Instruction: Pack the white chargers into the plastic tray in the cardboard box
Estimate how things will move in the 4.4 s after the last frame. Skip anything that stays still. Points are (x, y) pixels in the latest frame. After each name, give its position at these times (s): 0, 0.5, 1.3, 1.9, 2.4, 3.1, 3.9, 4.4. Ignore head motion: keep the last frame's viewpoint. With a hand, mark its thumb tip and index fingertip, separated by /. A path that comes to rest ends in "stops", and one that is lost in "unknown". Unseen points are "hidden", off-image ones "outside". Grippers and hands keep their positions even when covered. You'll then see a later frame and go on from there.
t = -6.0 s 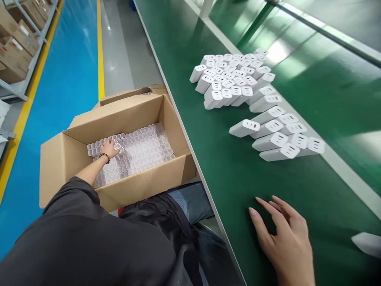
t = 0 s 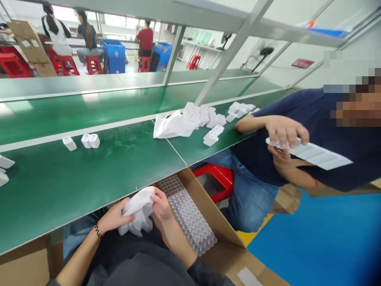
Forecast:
small white foam sheet: (138, 211) (135, 206) (177, 118) (164, 120) (159, 120) (156, 119) (153, 116) hidden
left hand: (134, 215)/(136, 202) (132, 209)/(135, 195) (176, 124)/(173, 113) (159, 122)/(155, 122) (154, 118)/(151, 119) (151, 117)/(149, 117) (148, 116)/(146, 114) unknown
right hand: (149, 193)/(145, 194) (161, 161)/(157, 166) (181, 115)/(178, 113) (187, 125)/(184, 119) (182, 131)/(180, 128) (174, 125)/(178, 121) (167, 126)/(163, 122) (159, 142)/(155, 143)

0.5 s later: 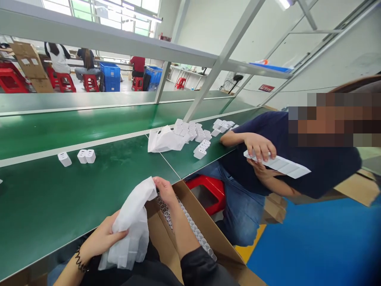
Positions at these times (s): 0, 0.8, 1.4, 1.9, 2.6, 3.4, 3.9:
small white foam sheet: (131, 225) (169, 134) (157, 136) (153, 136) (150, 135) (147, 132) hidden
left hand: (129, 228)/(131, 212) (169, 140)/(165, 130) (153, 137)/(149, 137) (148, 133)/(145, 134) (145, 133)/(143, 132) (142, 131)/(141, 130) unknown
right hand: (156, 176)/(152, 181) (172, 132)/(170, 130) (178, 140)/(175, 135) (174, 145)/(172, 143) (167, 140)/(170, 137) (160, 142)/(157, 137) (153, 157)/(150, 157)

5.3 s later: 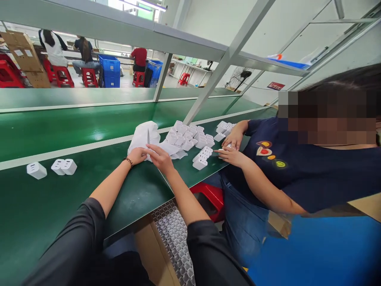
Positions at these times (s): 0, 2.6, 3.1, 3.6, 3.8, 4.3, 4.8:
small white foam sheet: (145, 137) (139, 144) stops
white charger: hidden hidden (178, 214) (121, 228) (63, 243) (24, 244) (38, 231)
white charger: hidden hidden (176, 219) (126, 230) (77, 240) (41, 233) (51, 222)
white charger: hidden hidden (175, 224) (131, 233) (88, 242) (52, 229) (67, 217)
white charger: hidden hidden (173, 232) (138, 236) (106, 240) (69, 221) (84, 215)

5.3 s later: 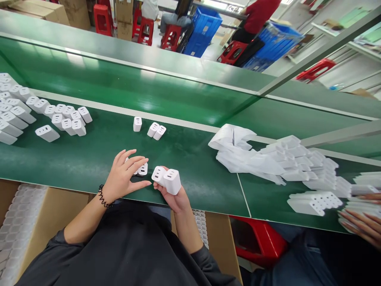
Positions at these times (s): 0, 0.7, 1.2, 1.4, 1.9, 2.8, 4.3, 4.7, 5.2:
white charger: hidden (122, 161) (122, 161) (122, 161) (127, 158) (137, 153) (134, 183) (135, 182) (129, 178)
white charger: hidden hidden (144, 170) (144, 171) (134, 168) (141, 162) (143, 178) (142, 178) (140, 176)
white charger: (143, 168) (151, 170) (154, 170) (155, 171) (143, 168) (146, 169) (151, 174) (151, 174) (149, 177)
white charger: (160, 175) hidden hidden hidden (154, 170) (149, 178) (158, 168) stops
white charger: (173, 181) (175, 179) (173, 176) (170, 174) (163, 171) (152, 188) (167, 167) (168, 170) (169, 173)
left hand: (151, 181)/(149, 162) (155, 178)/(149, 165) (154, 176)/(151, 163) (152, 176)/(152, 164) (146, 177)/(145, 152) (138, 169)/(135, 141) (146, 193)/(134, 161) (147, 184)/(144, 160) (141, 189)/(132, 157)
right hand: (168, 177)/(160, 168) (172, 181)/(172, 164) (171, 179)/(172, 165) (171, 177)/(167, 167) (165, 174)/(159, 162) (156, 193)/(154, 172) (166, 178)/(168, 157) (161, 173)/(154, 161) (159, 172)/(158, 158)

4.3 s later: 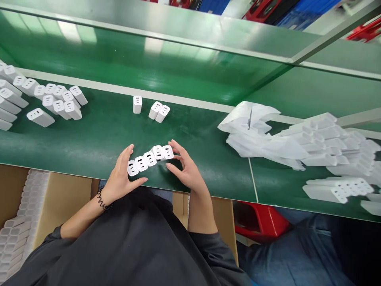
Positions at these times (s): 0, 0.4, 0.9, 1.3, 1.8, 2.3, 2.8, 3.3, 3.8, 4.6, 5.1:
white charger: (133, 168) (133, 167) (127, 163) (127, 164) (127, 163) (131, 164) stops
white charger: (158, 153) (159, 153) (161, 151) (157, 155) (159, 161) (159, 163) stops
white charger: (168, 152) (169, 154) (171, 157) (169, 158) (169, 159) (170, 163) (171, 164) (172, 165) (173, 162) (181, 148) (181, 148)
left hand: (145, 178)/(131, 146) (147, 169)/(142, 144) (140, 174)/(129, 142) (139, 172)/(130, 142) (139, 173)/(128, 141) (149, 172)/(140, 143) (148, 168)/(149, 147) (149, 169)/(149, 147) (149, 172)/(147, 146) (138, 175)/(134, 142) (134, 176)/(135, 146)
right hand: (167, 163)/(170, 140) (161, 158)/(154, 145) (159, 156)/(158, 142) (158, 162)/(157, 146) (162, 166)/(156, 153) (162, 171)/(164, 147) (160, 171)/(163, 149) (161, 171)/(164, 148) (172, 169)/(175, 146) (186, 154)/(194, 140) (142, 174)/(139, 163)

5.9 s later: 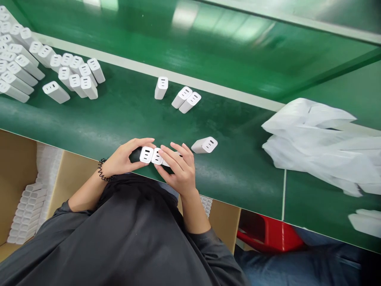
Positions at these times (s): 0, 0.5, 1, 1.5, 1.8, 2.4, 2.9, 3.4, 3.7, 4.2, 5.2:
white charger: (146, 155) (146, 153) (144, 145) (159, 107) stops
white charger: (157, 156) (157, 157) (155, 146) (170, 110) stops
white charger: (166, 160) (167, 160) (168, 158) (168, 157) (169, 155) (169, 153) (169, 153) (164, 151) (163, 152) (165, 140) (123, 159)
white charger: (179, 158) (178, 157) (180, 160) (179, 161) (179, 162) (180, 160) (180, 160) (174, 157) (174, 156) (157, 152) (132, 170)
left hand: (148, 162)/(154, 140) (149, 163)/(154, 139) (154, 154)/(160, 134) (167, 118)/(175, 96) (169, 150)/(175, 125) (170, 159)/(182, 141) (168, 159)/(183, 140) (164, 162)/(179, 137) (169, 169)/(187, 139) (161, 127)/(173, 134) (122, 167)/(123, 163)
right hand: (158, 162)/(156, 151) (158, 163)/(158, 151) (167, 166)/(178, 144) (163, 164)/(180, 139) (163, 164)/(181, 138) (172, 163)/(191, 144) (171, 164)/(192, 144) (167, 162)/(181, 138) (175, 164)/(192, 141) (178, 167)/(189, 152) (122, 168)/(120, 164)

